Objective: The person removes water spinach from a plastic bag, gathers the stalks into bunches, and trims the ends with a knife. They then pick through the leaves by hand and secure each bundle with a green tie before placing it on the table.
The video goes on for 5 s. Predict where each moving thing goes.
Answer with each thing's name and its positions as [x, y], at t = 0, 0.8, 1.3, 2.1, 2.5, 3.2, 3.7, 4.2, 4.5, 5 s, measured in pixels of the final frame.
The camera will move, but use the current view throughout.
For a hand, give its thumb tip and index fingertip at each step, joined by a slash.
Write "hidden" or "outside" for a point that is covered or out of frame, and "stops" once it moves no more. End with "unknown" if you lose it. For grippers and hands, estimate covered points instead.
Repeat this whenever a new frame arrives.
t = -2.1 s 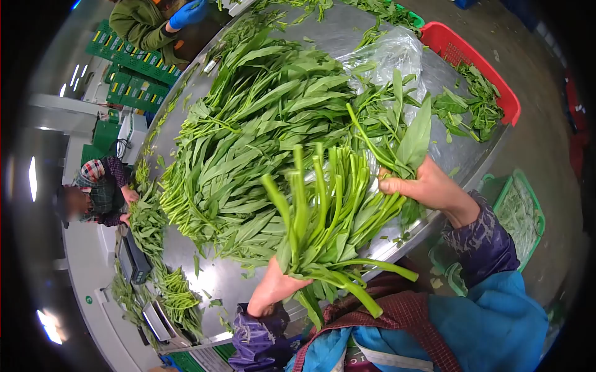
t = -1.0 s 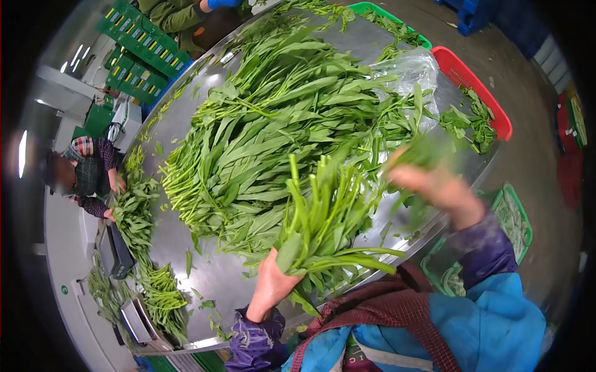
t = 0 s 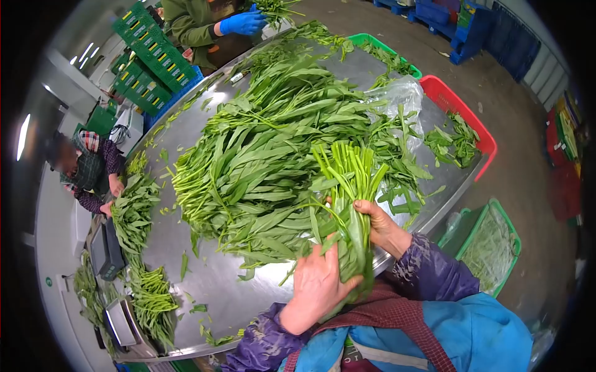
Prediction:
water spinach bunch: [350, 219] [320, 240] [334, 241] [289, 242] [232, 272] [124, 269] [145, 285] [148, 290] stops
thin curved water spinach stalk: hidden [309, 237] [327, 240] [309, 294] [280, 279] [266, 271] hidden hidden hidden hidden
left hand: [349, 277]/[327, 237] [292, 267]/[329, 266] [327, 289]/[343, 285] [311, 313]/[315, 296] [259, 326]/[266, 303] [153, 264]/[142, 257] [150, 278]/[149, 277] [197, 289]/[196, 283] [231, 305]/[214, 289] [244, 302]/[235, 289]
right hand: [355, 204]/[335, 195] [336, 274]/[304, 272] [350, 284]/[355, 277] [334, 310]/[332, 292] [294, 268]/[299, 271] [272, 262]/[277, 264] [328, 158]/[329, 148] [244, 234]/[241, 228] [235, 232]/[230, 225] [281, 105]/[285, 102]

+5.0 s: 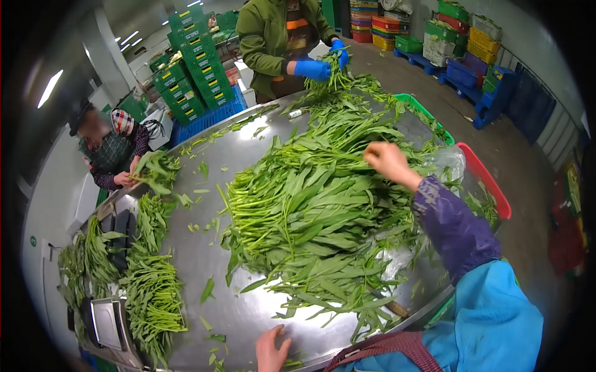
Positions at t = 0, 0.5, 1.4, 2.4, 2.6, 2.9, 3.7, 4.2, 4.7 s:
water spinach bunch: [345, 153] [345, 153] [334, 139] [359, 137] [369, 140] [419, 125] [478, 217] [399, 275] [312, 324]
left hand: [290, 340]/[281, 327] [303, 334]/[297, 323] [301, 337]/[296, 325] [316, 189]/[299, 171] [338, 148]/[324, 135] [405, 130]/[393, 102] [474, 264]/[454, 192] [414, 293]/[393, 253] [261, 323]/[261, 288]
right hand: [368, 156]/[370, 155] [351, 77]/[357, 73] [321, 141]/[318, 115] [357, 136]/[340, 117] [366, 145]/[353, 123] [423, 124]/[417, 98] [501, 210]/[489, 175] [437, 301]/[439, 210] [390, 313]/[395, 298]

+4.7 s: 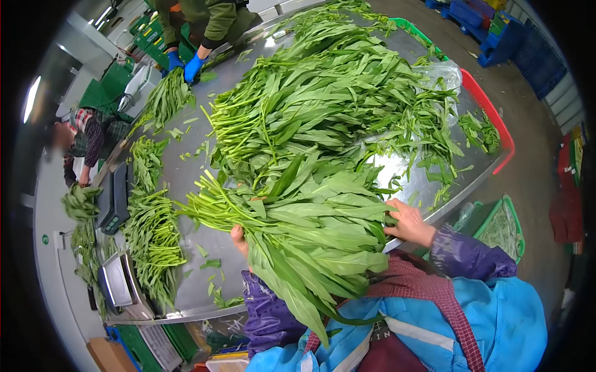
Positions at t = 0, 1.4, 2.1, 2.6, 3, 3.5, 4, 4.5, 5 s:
water spinach bunch: [293, 228] [427, 202] [417, 202] [411, 211] [370, 202] [388, 206] [411, 212] [407, 218] [407, 204]
wooden-handled knife: hidden [439, 147] [469, 131] [413, 156] [394, 174] [368, 196] [340, 218] stops
left hand: [238, 227]/[240, 193] [423, 188]/[428, 182] [413, 186]/[412, 173] [399, 201]/[415, 185] [323, 180]/[352, 143] [372, 180]/[388, 160] [407, 215]/[404, 212] [403, 216]/[408, 217] [411, 208]/[415, 214]
right hand: [385, 226]/[390, 209] [448, 163]/[447, 155] [474, 152]/[470, 147] [416, 175]/[413, 167] [386, 211]/[379, 200] [421, 201]/[401, 171] [431, 223]/[416, 202] [421, 217]/[413, 212] [417, 209]/[410, 210]

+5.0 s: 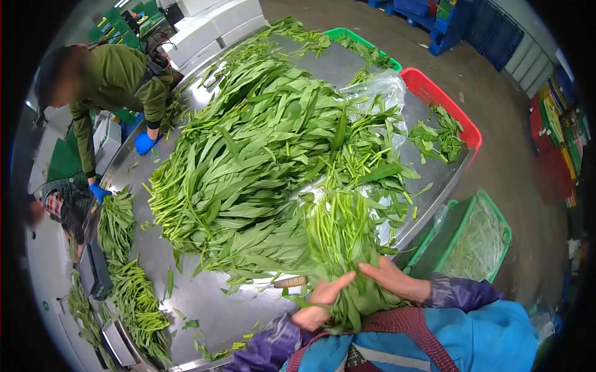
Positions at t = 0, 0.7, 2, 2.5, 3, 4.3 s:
water spinach bunch: [346, 260] [286, 245] [269, 328] [263, 329] [267, 326] [271, 329]
left hand: [349, 267]/[358, 268] [278, 286]/[277, 258] [272, 354]/[278, 344] [271, 356]/[274, 343] [273, 355]/[274, 340] [279, 363]/[271, 338]
right hand: [358, 265]/[354, 261] [295, 286]/[287, 278] [302, 286]/[292, 280] [285, 293]/[282, 277] [292, 258]/[292, 253] [330, 299]/[318, 296]

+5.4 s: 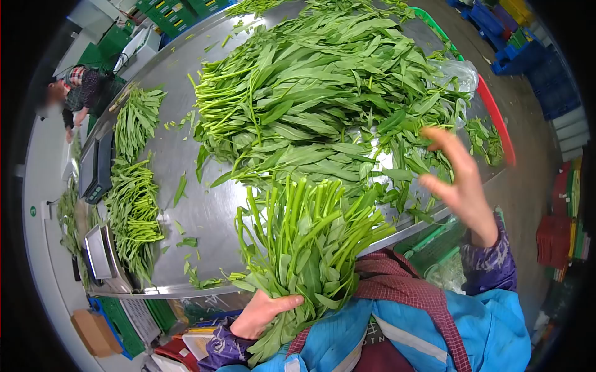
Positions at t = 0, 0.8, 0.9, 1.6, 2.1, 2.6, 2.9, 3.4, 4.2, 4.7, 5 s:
water spinach bunch: [305, 256] [320, 256] [321, 256] [346, 270] [351, 273] [351, 270] [333, 262] [324, 256] [325, 260] [342, 264] [361, 267]
left hand: [304, 299]/[299, 270] [312, 307]/[304, 266] [312, 306]/[306, 268] [325, 317]/[333, 282] [328, 324]/[336, 290] [326, 320]/[335, 280] [319, 308]/[320, 273] [311, 304]/[311, 268] [315, 305]/[316, 270] [321, 313]/[326, 279] [330, 317]/[340, 279]
right hand: [424, 177]/[425, 145] [417, 178]/[417, 171] [429, 150]/[428, 139] [372, 218]/[366, 206] [394, 197]/[385, 186] [413, 163]/[408, 159] [390, 229]/[382, 205] [375, 249]/[376, 237] [462, 149]/[465, 125] [433, 173]/[431, 172] [378, 208]/[365, 173]

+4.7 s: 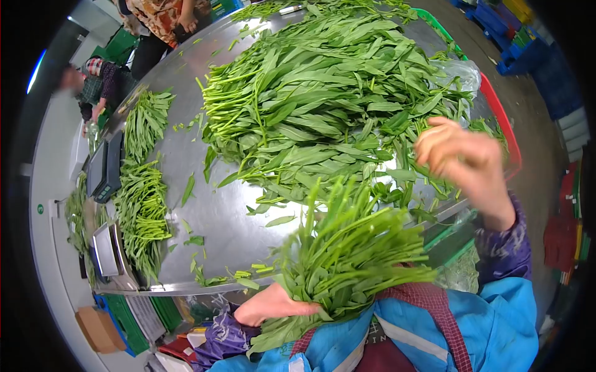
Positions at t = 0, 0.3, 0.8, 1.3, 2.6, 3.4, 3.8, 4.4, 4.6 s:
water spinach bunch: [343, 260] [361, 264] [367, 281] [318, 247] [297, 249] [267, 268] [250, 280] [171, 270] [150, 275]
left hand: [321, 308]/[327, 275] [329, 312]/[340, 276] [340, 315]/[358, 277] [298, 292]/[305, 274] [288, 292]/[293, 267] [284, 305]/[286, 276] [266, 314]/[266, 285] [175, 303]/[185, 295] [162, 300]/[195, 281]
right hand: [427, 167]/[425, 167] [375, 204]/[361, 169] [339, 258]/[342, 231] [472, 131]/[465, 108] [340, 285]/[341, 164] [243, 288]/[259, 172] [217, 268]/[211, 212] [170, 258]/[152, 238] [176, 308]/[167, 312]

